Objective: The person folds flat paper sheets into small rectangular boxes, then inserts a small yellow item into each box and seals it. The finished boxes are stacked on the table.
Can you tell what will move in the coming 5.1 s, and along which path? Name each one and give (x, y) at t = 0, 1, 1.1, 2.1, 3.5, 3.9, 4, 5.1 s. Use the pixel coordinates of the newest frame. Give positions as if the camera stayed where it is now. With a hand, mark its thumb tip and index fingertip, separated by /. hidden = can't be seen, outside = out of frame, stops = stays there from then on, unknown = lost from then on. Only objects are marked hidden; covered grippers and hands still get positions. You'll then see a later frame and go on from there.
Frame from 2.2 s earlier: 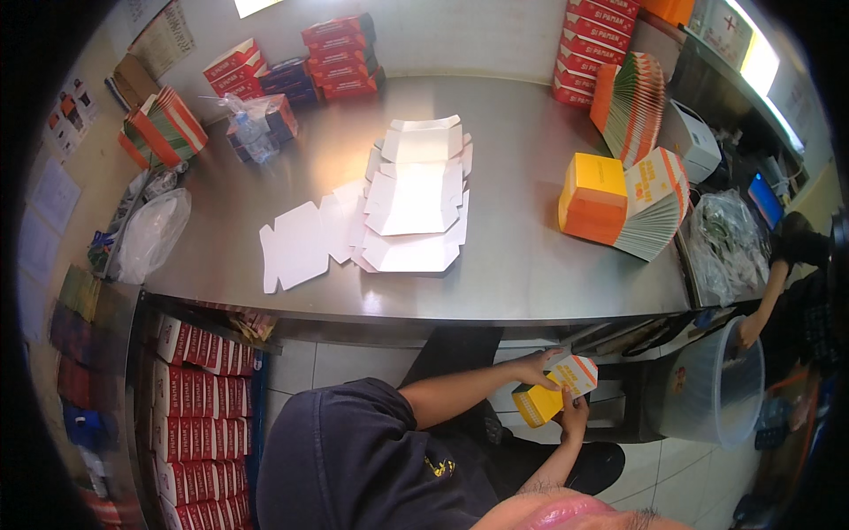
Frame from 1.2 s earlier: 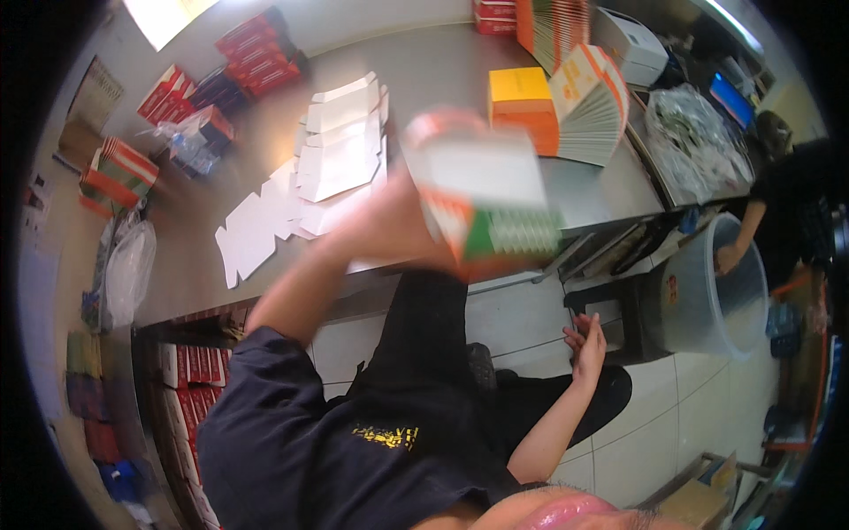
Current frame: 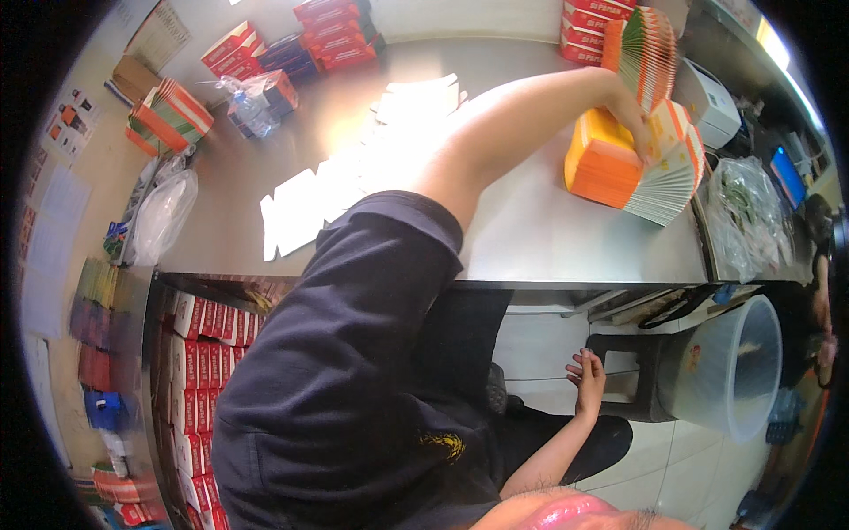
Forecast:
yellow and orange paper box: (629, 132) (638, 166) (637, 167) (620, 135) stops
yellow and orange paper box sheet: (415, 117) (415, 117) (415, 117) (415, 117) (400, 135) (595, 277) (620, 312) (570, 337)
left hand: (646, 171)/(640, 140) (665, 182)/(656, 150) (664, 185)/(652, 156) (598, 156)/(590, 108) (399, 161)/(398, 161) (533, 346)/(546, 350) (555, 390)/(569, 399) (575, 334)/(574, 323)
right hand: (586, 353)/(581, 352) (574, 351)/(571, 351) (574, 352)/(571, 352) (575, 353)/(572, 352) (557, 353)/(557, 352) (567, 355)/(564, 352) (569, 357)/(565, 353) (562, 346)/(576, 330)

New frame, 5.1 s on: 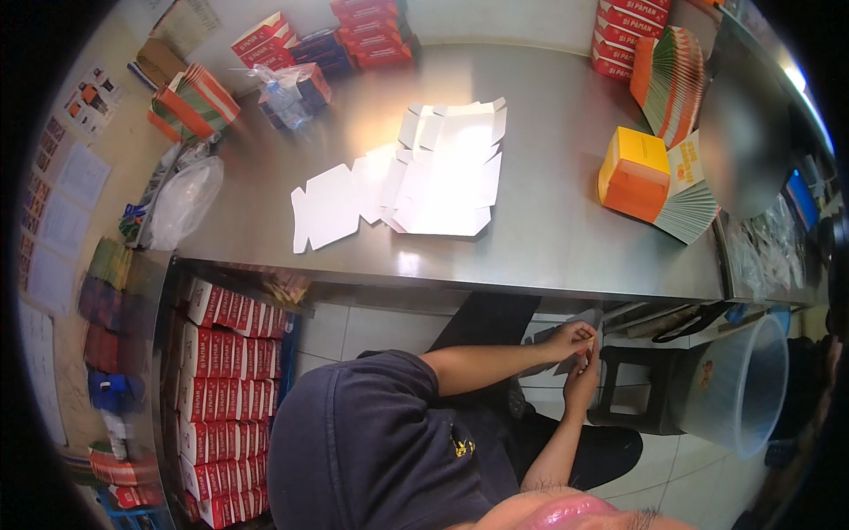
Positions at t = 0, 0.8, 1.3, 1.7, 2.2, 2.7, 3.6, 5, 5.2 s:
yellow and orange paper box sheet: (592, 347) (587, 336) (574, 351) (571, 356) (573, 350) (563, 343) (569, 368) stops
left hand: (594, 346)/(594, 335) (585, 341)/(585, 341) (587, 346)/(585, 346) (589, 344)/(588, 346) (586, 358)/(588, 354) (592, 355)/(593, 353) stops
right hand: (581, 356)/(596, 342) (588, 352)/(587, 350) (594, 355)/(590, 353) (590, 356)/(588, 356) (591, 357)/(592, 365) (598, 356)/(595, 366) (627, 369)/(621, 369) (602, 358)/(599, 358) (601, 357)/(600, 358)

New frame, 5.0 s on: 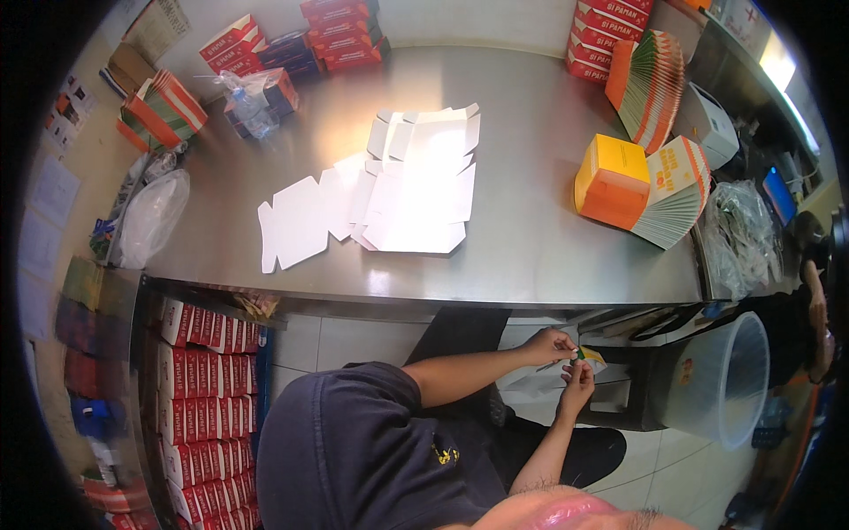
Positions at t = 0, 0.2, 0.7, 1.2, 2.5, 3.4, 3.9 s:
yellow and orange paper box sheet: (554, 374) (552, 374) (561, 374) (560, 371) (599, 343) (552, 351) (552, 353)
left hand: (574, 356)/(573, 352) (573, 355)/(573, 350) (575, 360)/(566, 348) (571, 361)/(563, 348) (562, 363)/(555, 316) (564, 369)/(563, 363) (570, 361)/(565, 361)
right hand: (580, 360)/(577, 359) (579, 359)/(578, 359) (569, 362)/(571, 359) (568, 361)/(567, 360) (578, 378)/(592, 369) (580, 359)/(576, 366) (576, 361)/(571, 368)

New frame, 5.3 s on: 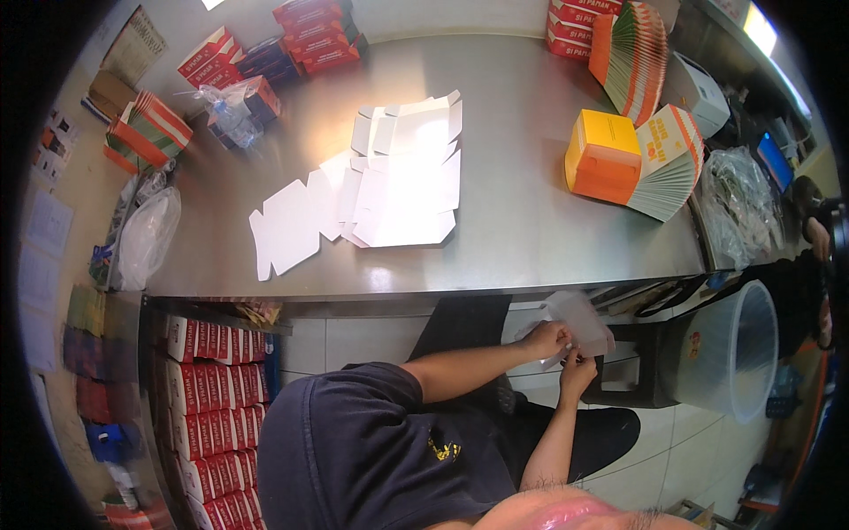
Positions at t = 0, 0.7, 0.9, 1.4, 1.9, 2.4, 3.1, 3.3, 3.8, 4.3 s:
yellow and orange paper box sheet: (573, 326) (588, 328) (590, 357) (593, 354) (598, 357) (594, 360) (585, 361) (591, 354) (574, 351) (579, 349)
left hand: (566, 341)/(566, 337) (558, 313)/(557, 312) (564, 330)/(570, 327) (570, 334)/(573, 327) (573, 335)/(573, 331) (574, 347)/(567, 337) (567, 346)/(564, 339) (567, 340)/(563, 335) (555, 337)/(556, 334) (557, 332)/(555, 329)
right hand: (576, 346)/(575, 353) (588, 355)/(585, 367) (585, 342)/(574, 345) (573, 344)/(576, 342) (578, 342)/(575, 338) (569, 346)/(567, 343) (566, 347)/(563, 346) (567, 345)/(563, 343) (558, 348)/(553, 343) (607, 354)/(625, 354)

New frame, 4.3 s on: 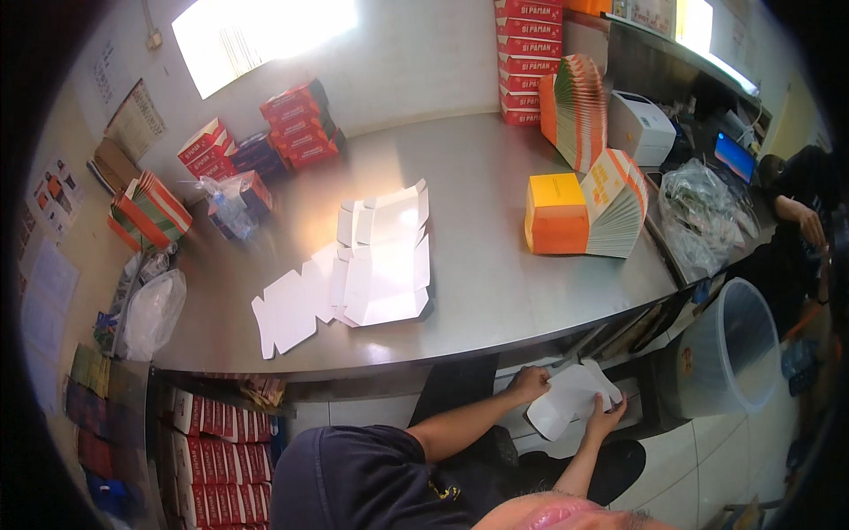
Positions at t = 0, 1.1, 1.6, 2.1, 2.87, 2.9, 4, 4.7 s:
yellow and orange paper box sheet: (573, 396) (541, 405) (542, 403) (541, 402) (547, 407) (548, 406) (558, 414) (563, 413)
left hand: (549, 386)/(547, 383) (562, 384)/(562, 385) (563, 387)/(565, 386) (562, 382)/(567, 381) (560, 384)/(561, 379) (559, 382)/(559, 376) (563, 380)/(561, 378) (566, 385)/(565, 382)
right hand: (602, 394)/(620, 390) (575, 388)/(571, 392) (575, 388)/(569, 390) (571, 388)/(569, 387) (577, 391)/(577, 398) (580, 391)/(580, 399) (569, 388)/(572, 386) (571, 389)/(570, 387)

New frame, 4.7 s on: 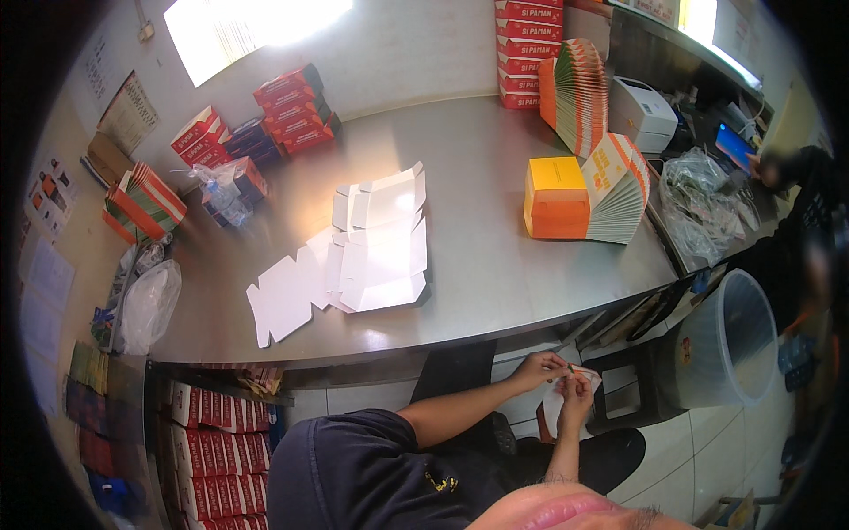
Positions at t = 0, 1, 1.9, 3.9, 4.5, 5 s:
yellow and orange paper box sheet: (562, 400) (555, 409) (543, 408) (556, 388) (552, 302) (562, 148)
left hand: (566, 372)/(565, 368) (566, 376)/(563, 367) (562, 362)/(557, 368) (564, 404)/(556, 349) (558, 336)/(558, 288) (561, 171)/(566, 108)
right hand: (571, 375)/(570, 374) (562, 380)/(559, 381) (576, 371)/(564, 372) (571, 386)/(579, 391) (633, 407)/(613, 385) (585, 382)/(569, 373)

